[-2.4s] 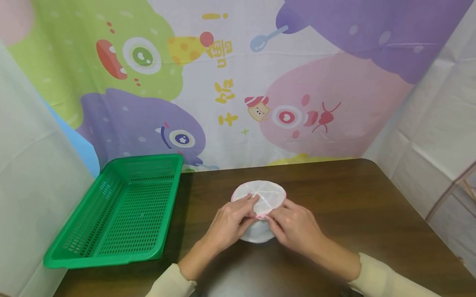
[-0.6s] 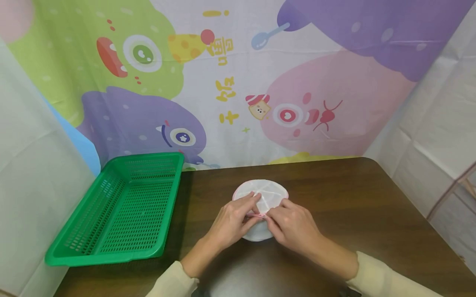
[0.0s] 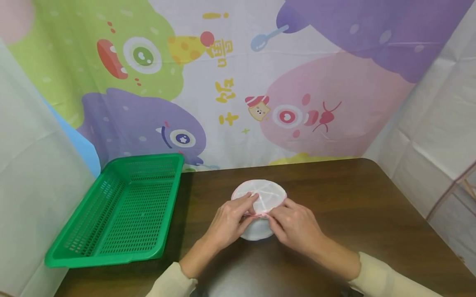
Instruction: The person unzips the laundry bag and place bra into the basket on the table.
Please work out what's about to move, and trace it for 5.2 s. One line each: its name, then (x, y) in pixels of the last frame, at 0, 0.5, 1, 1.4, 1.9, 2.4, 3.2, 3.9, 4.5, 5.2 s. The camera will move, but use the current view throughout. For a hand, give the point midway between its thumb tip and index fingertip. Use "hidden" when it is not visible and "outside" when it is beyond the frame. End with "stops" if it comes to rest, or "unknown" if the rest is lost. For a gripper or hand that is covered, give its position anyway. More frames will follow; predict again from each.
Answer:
left hand: (256, 204) (258, 209) (252, 212) (258, 213) (255, 215) stops

